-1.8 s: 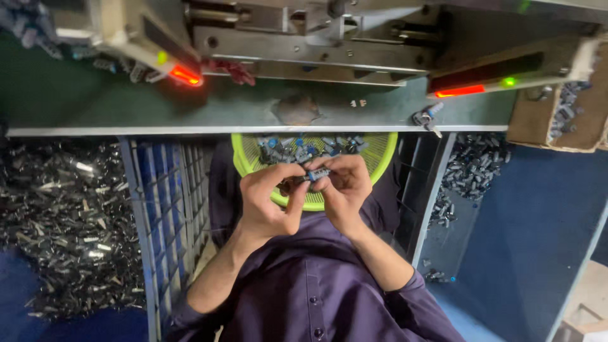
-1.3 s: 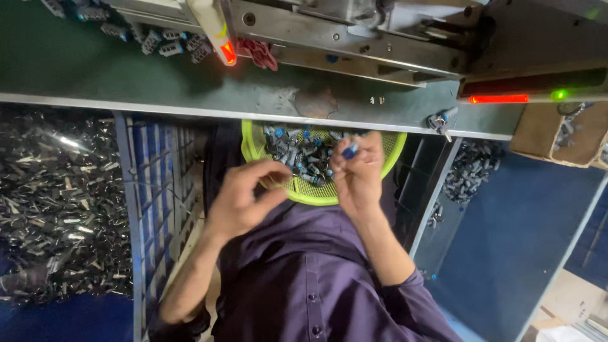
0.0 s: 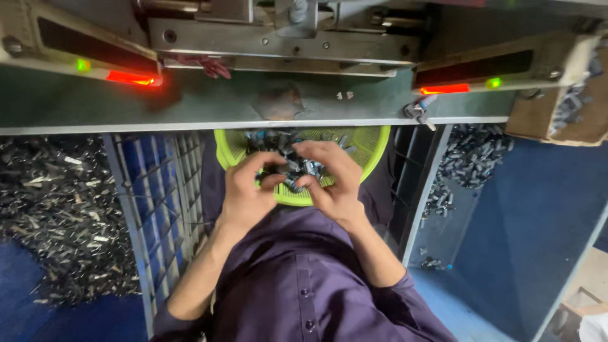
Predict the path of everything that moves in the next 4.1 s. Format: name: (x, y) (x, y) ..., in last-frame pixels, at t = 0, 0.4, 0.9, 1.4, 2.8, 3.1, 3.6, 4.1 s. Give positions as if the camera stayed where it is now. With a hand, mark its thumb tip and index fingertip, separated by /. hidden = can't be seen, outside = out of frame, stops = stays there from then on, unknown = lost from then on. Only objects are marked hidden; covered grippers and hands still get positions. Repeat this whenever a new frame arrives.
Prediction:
grey lock cylinder with blue cap: (293, 171) (312, 168) (328, 134) (307, 2) hidden hidden hidden hidden
grey lock cylinder with blue cap: hidden hidden hidden hidden (326, 23) (299, 10) (305, 5) (305, 5)
small black-headed keys: (271, 171) (284, 172) (273, 180) hidden hidden hidden hidden hidden
left hand: (281, 172)/(282, 158) (294, 175)/(292, 166) (271, 178)/(273, 173) (272, 173)/(281, 184) (291, 185)/(286, 168) (292, 173)/(293, 156) (279, 160)/(285, 160) (276, 165)/(282, 140)
right hand: (303, 172)/(310, 158) (318, 166)/(329, 159) (326, 135)/(348, 127) (339, 19)/outside (337, 46)/(346, 39) (325, 25)/outside (305, 167)/(300, 165) (288, 170)/(291, 150)

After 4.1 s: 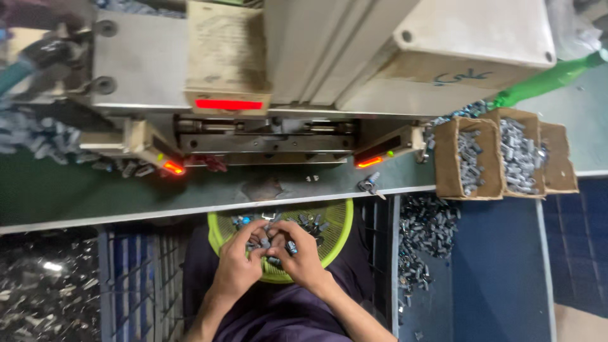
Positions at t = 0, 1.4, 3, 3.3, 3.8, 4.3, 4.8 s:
grey lock cylinder with blue cap: (265, 240) (324, 160) hidden hidden hidden hidden hidden
grey lock cylinder with blue cap: hidden hidden (273, 238) (275, 240) (307, 157) hidden hidden
small black-headed keys: hidden (253, 270) (249, 252) (259, 254) (236, 280) hidden hidden
left hand: (260, 247)/(264, 223) (250, 251)/(261, 262) (258, 248)/(252, 243) (245, 258)/(251, 250) (247, 284)/(255, 277) (271, 231)/(274, 224) (274, 245)/(275, 241)
right hand: (271, 250)/(272, 231) (320, 164)/(327, 143) (278, 239)/(289, 231) (278, 238)/(287, 231) (308, 160)/(317, 159) unknown

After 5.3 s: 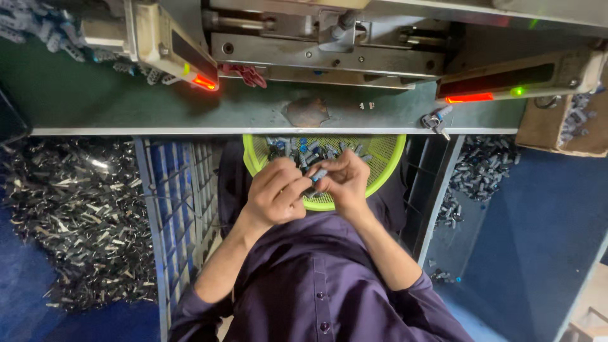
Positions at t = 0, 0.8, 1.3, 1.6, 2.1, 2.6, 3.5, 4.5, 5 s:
grey lock cylinder with blue cap: (318, 175) (345, 30) (341, 24) hidden hidden hidden hidden hidden hidden
grey lock cylinder with blue cap: hidden hidden hidden (304, 180) (333, 23) (334, 30) hidden hidden hidden
grey lock cylinder with blue cap: hidden hidden hidden hidden hidden hidden hidden (323, 163) (300, 167)
left hand: (296, 187)/(304, 181) (288, 183)/(299, 188) (297, 183)/(295, 173) (282, 189)/(289, 184) (296, 209)/(296, 195) (299, 182)/(300, 160) (286, 167)/(291, 152) (324, 170)/(326, 148) (304, 171)/(317, 163)
right hand: (320, 179)/(329, 165) (359, 47)/(351, 45) (308, 182)/(311, 173) (306, 182)/(315, 168) (349, 55)/(351, 37) (343, 83)/(336, 68) (312, 179)/(306, 157) (311, 178)/(334, 146) (288, 176)/(299, 162)

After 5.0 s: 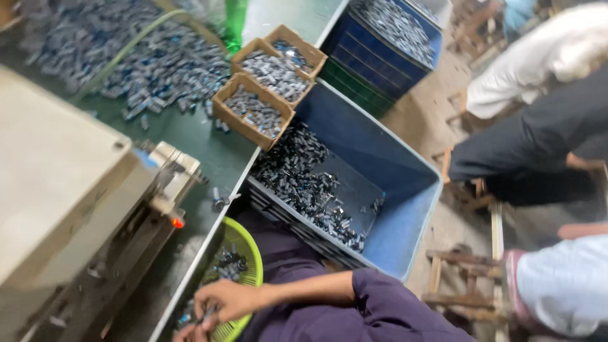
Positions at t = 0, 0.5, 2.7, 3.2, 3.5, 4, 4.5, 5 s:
grey lock cylinder with blue cap: hidden hidden hidden hidden hidden (204, 323) (193, 328) (192, 334)
right hand: (199, 335)/(195, 316) (195, 319)/(195, 305) (215, 323)/(197, 307) (199, 326)/(178, 315) (191, 323)/(181, 320) outside/(179, 326) (196, 332)/(182, 328) (191, 338)/(185, 323)

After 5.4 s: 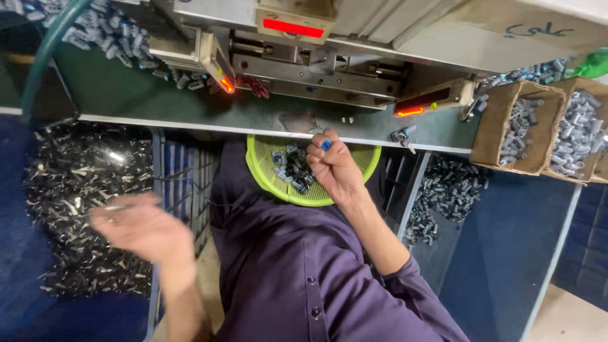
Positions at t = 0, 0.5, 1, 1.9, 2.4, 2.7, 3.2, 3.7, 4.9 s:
grey lock cylinder with blue cap: (326, 144) (313, 151) (351, 175) (399, 170) hidden hidden hidden hidden hidden
small black-headed key: hidden hidden hidden hidden hidden (311, 176) (309, 178) (311, 182) (266, 183)
left hand: (116, 212)/(99, 208) (258, 184)/(256, 178) (290, 149)/(289, 139) (318, 197)/(321, 178) (297, 186)/(304, 176) (309, 181)/(314, 167) (310, 183)/(308, 168) (302, 183)/(311, 174) (286, 182)/(281, 185)
right hand: (319, 153)/(331, 138) (320, 147)/(326, 141) (346, 169)/(357, 164) (401, 170)/(410, 171) (432, 158)/(437, 163) (311, 183)/(320, 166) (313, 186)/(319, 176) (319, 177)/(332, 171) (296, 169)/(293, 158)

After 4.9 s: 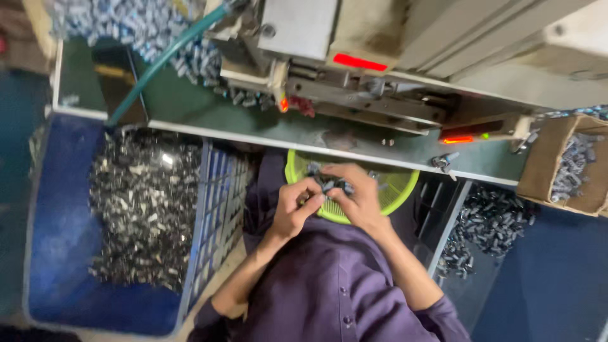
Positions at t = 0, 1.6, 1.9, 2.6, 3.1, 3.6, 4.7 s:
grey lock cylinder with blue cap: hidden hidden hidden (364, 196) (358, 195) (375, 169) hidden
small black-headed key: (304, 198) hidden hidden hidden (350, 200) (316, 184) hidden
left hand: (323, 198)/(318, 201) (339, 199)/(337, 197) (356, 193)/(355, 187) (355, 196)/(359, 190) (347, 194)/(354, 191) (325, 187)/(331, 180) (340, 188)/(339, 201)

